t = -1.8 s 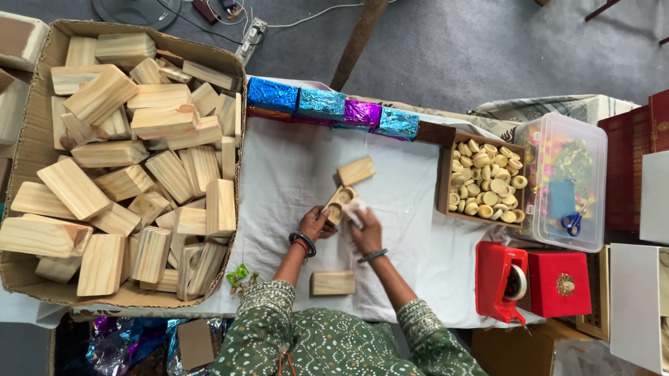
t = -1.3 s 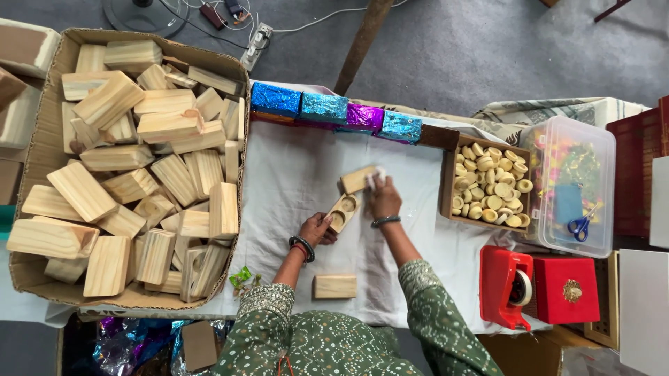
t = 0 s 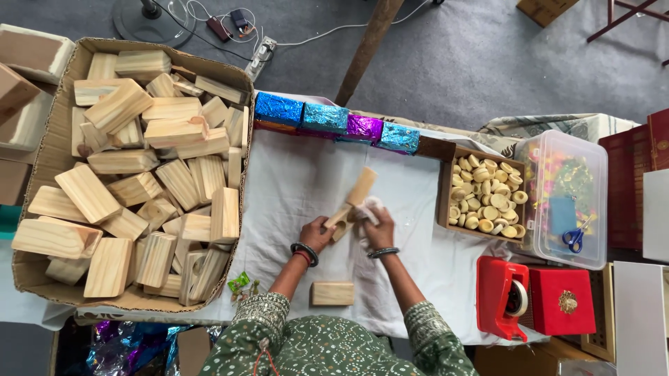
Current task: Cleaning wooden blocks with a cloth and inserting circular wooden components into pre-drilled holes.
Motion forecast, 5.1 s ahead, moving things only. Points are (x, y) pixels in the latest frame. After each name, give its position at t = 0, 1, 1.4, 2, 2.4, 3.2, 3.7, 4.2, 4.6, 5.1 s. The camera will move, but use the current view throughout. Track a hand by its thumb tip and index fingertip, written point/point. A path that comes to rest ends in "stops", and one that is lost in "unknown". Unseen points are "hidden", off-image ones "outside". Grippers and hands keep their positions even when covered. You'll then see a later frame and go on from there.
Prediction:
wooden two-hole box with swivel lid: (343, 215) (347, 229) (357, 241) (353, 233) (358, 219) (350, 223) (351, 223) (339, 235) (334, 224) (340, 223)
white cleaning cloth: (367, 212) (393, 216) (386, 224) (364, 231) (368, 241) (351, 234) (367, 244) (366, 227) (348, 239) (345, 244)
left hand: (336, 226)/(331, 221) (329, 232)/(333, 230) (343, 231)/(347, 232) (344, 229)/(341, 223) (349, 235)/(346, 217) (339, 228)/(339, 219) (336, 225)/(335, 215) (328, 216)/(335, 220) (341, 224)/(343, 212) (343, 221)/(342, 225)
right hand: (366, 216)/(368, 206) (390, 212)/(396, 205) (380, 222)/(384, 217) (362, 251)/(361, 232) (369, 230)/(364, 217) (345, 240)/(350, 227) (372, 230)/(374, 222) (355, 235)/(363, 224) (346, 234)/(352, 220) (345, 259)/(345, 240)

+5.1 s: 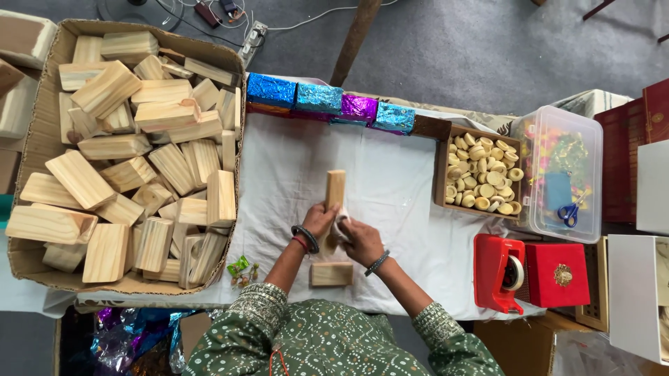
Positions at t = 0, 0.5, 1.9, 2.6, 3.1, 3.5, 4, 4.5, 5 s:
wooden two-hole box with swivel lid: (334, 207) (333, 202) (341, 191) (341, 196) stops
white cleaning cloth: (341, 227) (337, 235) (391, 237) (387, 230) (387, 230) (387, 229) (393, 222) (375, 233) (388, 226)
small round wooden cup: hidden hidden hidden hidden (446, 179) (369, 219) (360, 219) (361, 224) (385, 223)
left hand: (338, 205)/(338, 209) (332, 197)/(334, 192) (305, 208)/(307, 209) (323, 235)/(327, 235) (350, 228)/(355, 226) (355, 205)/(368, 207) (347, 206)/(359, 204) (361, 218)/(367, 214) (381, 224)/(383, 217)
right hand: (341, 242)/(340, 223) (332, 238)/(335, 218) (404, 228)/(416, 222) (468, 176)/(475, 166) (444, 180)/(450, 169) (399, 213)/(407, 197) (393, 224)/(401, 210) (380, 235)/(381, 219) (386, 227)/(386, 218)

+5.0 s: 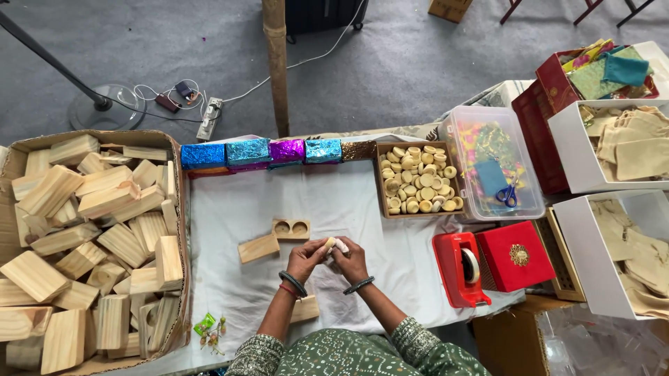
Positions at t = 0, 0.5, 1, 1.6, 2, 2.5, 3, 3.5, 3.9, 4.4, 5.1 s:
white cleaning cloth: (339, 247) (338, 245) (338, 237) (330, 247) (328, 242) (328, 243) (332, 241) (334, 239) (335, 238) (327, 246) (316, 244)
small round wooden cup: (329, 243) (329, 242) (325, 239) (322, 241) (320, 237) (320, 238) (319, 239) (321, 240) (323, 238) (318, 242) (307, 232)
left hand: (324, 246)/(327, 239) (322, 246)/(326, 240) (318, 242)/(324, 240) (318, 241)/(323, 243) (317, 239)/(321, 239) (317, 239)/(321, 238) (321, 240)/(321, 241) (319, 241)/(319, 239) (320, 242)/(320, 241) (319, 239)/(320, 243) (306, 230)/(308, 230)
right hand: (331, 248)/(331, 239) (334, 248)/(330, 235) (329, 244)/(329, 224) (326, 245)/(325, 226) (323, 241)/(322, 223) (321, 243)/(320, 226) (323, 245)/(324, 227) (326, 244)/(325, 230) (326, 244)/(326, 229) (322, 245)/(322, 230) (317, 255)/(310, 231)

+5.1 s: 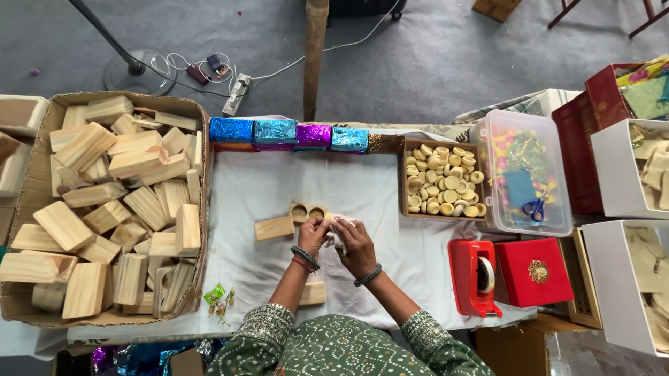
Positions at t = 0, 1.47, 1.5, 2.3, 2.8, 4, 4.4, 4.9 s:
white cleaning cloth: (337, 234) (356, 229) (356, 229) (350, 233) (353, 228) (345, 221) stops
small round wooden cup: (327, 221) (343, 229) (343, 227) (338, 231) (340, 226) (334, 218) (334, 224) (335, 225)
left hand: (327, 219)/(329, 220) (340, 233)/(342, 233) (340, 233)/(343, 233) (338, 228)/(343, 238) (336, 227)/(342, 228) (329, 220)/(331, 217) (333, 225)/(335, 228) (334, 227)/(337, 229)
right hand: (337, 244)/(334, 220) (347, 233)/(348, 220) (347, 232)/(349, 220) (343, 235)/(346, 218) (342, 232)/(346, 216) (339, 222)/(345, 207) (336, 230)/(339, 214) (341, 228)/(344, 219)

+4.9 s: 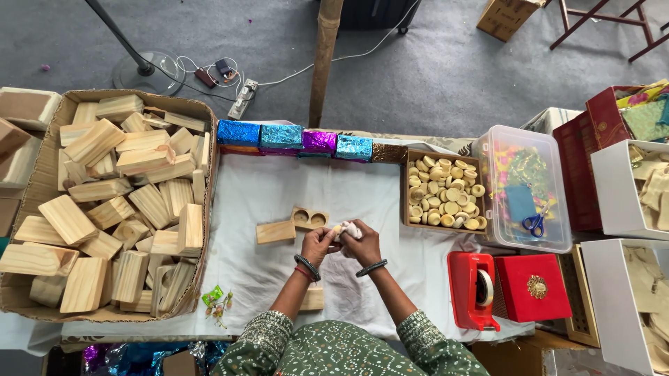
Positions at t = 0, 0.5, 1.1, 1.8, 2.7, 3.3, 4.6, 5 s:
white cleaning cloth: (350, 230) (336, 239) (343, 247) (342, 239) (343, 237) (338, 256) (339, 243) (346, 246)
left hand: (335, 232)/(338, 234) (325, 224)/(328, 225) (329, 230)/(328, 234) (329, 229)/(334, 228) (336, 240)/(342, 228) (331, 236)/(325, 222) (330, 234)/(339, 229) (332, 235)/(338, 233)
right hand: (343, 233)/(345, 224) (334, 246)/(334, 226) (340, 248)/(339, 235) (335, 241)/(339, 226) (339, 232)/(341, 221) (342, 243)/(338, 242) (337, 244)/(333, 227) (341, 243)/(342, 232)

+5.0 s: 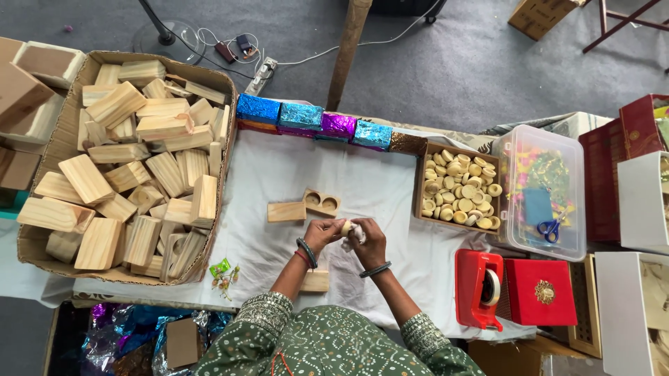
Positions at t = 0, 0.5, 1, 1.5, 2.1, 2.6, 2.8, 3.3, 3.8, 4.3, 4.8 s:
white cleaning cloth: (355, 235) (359, 231) (356, 232) (355, 230) (384, 227) stops
small round wooden cup: (347, 227) (350, 226) (345, 226) (345, 224) (325, 226) (323, 207) (317, 201) stops
left hand: (342, 223)/(348, 222) (343, 226)/(348, 221) (343, 222)/(345, 226) (343, 228)/(345, 222) (319, 223)/(321, 223) (305, 235)/(305, 231) (296, 237)/(298, 235) (295, 235)/(297, 234) (325, 238)/(319, 227) (311, 236)/(312, 234) (321, 233)/(322, 232)
right hand: (351, 232)/(354, 220) (352, 230)/(354, 219) (351, 229)/(353, 217) (347, 230)/(351, 219) (346, 224)/(352, 214) (326, 204)/(330, 202) (320, 200)/(325, 198) (342, 216)/(342, 210) (447, 203)/(450, 200) (453, 179)/(458, 162) (463, 176)/(465, 174)

